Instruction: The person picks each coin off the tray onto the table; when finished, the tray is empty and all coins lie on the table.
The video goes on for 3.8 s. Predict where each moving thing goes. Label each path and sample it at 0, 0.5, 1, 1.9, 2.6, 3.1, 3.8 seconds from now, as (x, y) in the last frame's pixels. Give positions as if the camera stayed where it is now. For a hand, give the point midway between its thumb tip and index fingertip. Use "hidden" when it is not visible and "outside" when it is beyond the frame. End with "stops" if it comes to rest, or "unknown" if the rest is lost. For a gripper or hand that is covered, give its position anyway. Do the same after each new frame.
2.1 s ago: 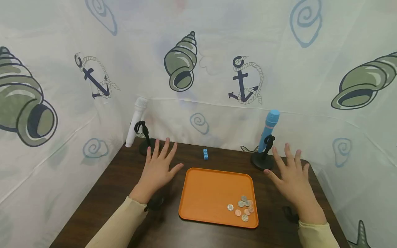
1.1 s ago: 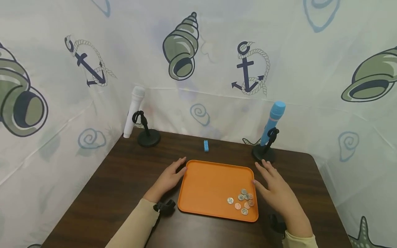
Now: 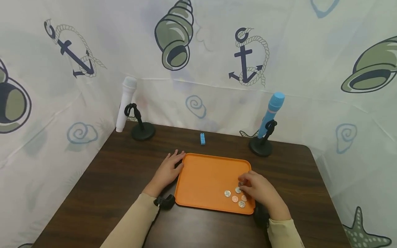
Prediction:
silver coin: (240, 184) (244, 183) (261, 173) stops
right hand: (234, 185) (237, 184) (254, 175) (258, 171) (257, 170) (241, 178) (238, 189)

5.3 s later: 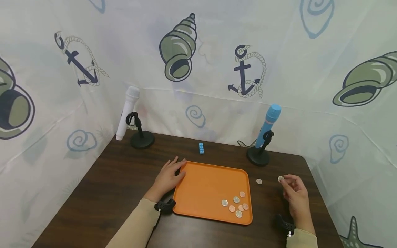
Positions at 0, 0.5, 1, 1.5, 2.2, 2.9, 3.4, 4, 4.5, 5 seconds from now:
silver coin: (280, 179) (270, 182) (267, 184) (268, 184) (265, 183) stops
copper coin: (246, 207) (246, 207) (246, 207) (246, 207) (246, 207) (246, 207) (246, 207) hidden hidden (246, 193)
right hand: (275, 178) (267, 181) (263, 183) (264, 184) (261, 184) (263, 182) (243, 191) (238, 207) (239, 207) (242, 192)

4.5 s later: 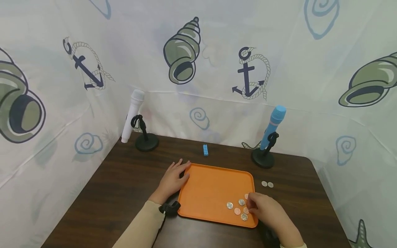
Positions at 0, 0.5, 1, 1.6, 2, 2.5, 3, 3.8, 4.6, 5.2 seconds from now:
copper coin: hidden (251, 195) (279, 182) (283, 183) (281, 185) (278, 185) stops
copper coin: (247, 196) (247, 196) (247, 196) (247, 196) (247, 196) (247, 196) (247, 196) (247, 196) (247, 196) (263, 190)
right hand: (244, 210) (247, 194) (274, 182) (279, 183) (277, 184) (273, 184) (273, 185) (269, 185) (241, 196) (242, 192)

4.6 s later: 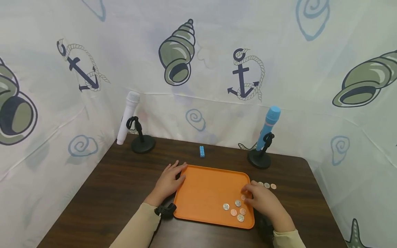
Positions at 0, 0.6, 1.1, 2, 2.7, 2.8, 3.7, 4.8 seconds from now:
copper coin: (243, 197) (259, 191) (272, 185) (281, 187) stops
right hand: (237, 197) (239, 193) (267, 184) (276, 186) (276, 186) (277, 185) (241, 200) (233, 217)

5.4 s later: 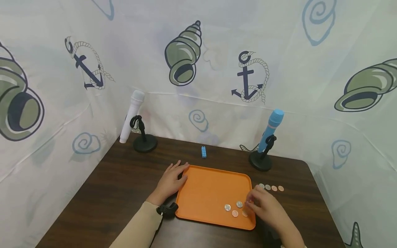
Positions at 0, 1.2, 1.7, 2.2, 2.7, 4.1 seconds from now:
silver coin: (247, 203) (288, 192) stops
silver coin: (239, 205) (239, 205) (239, 205) (239, 205) (239, 205) (260, 191)
right hand: (243, 203) (284, 193) (283, 191) (287, 187) (243, 199) (254, 188)

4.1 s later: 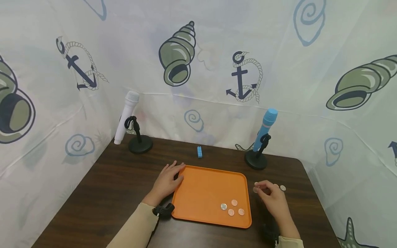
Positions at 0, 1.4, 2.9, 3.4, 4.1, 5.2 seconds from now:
copper coin: (241, 211) (241, 211) (241, 211) (241, 211) hidden (266, 198)
right hand: (250, 187) (255, 192) (253, 193) (234, 214) (234, 211) (261, 196)

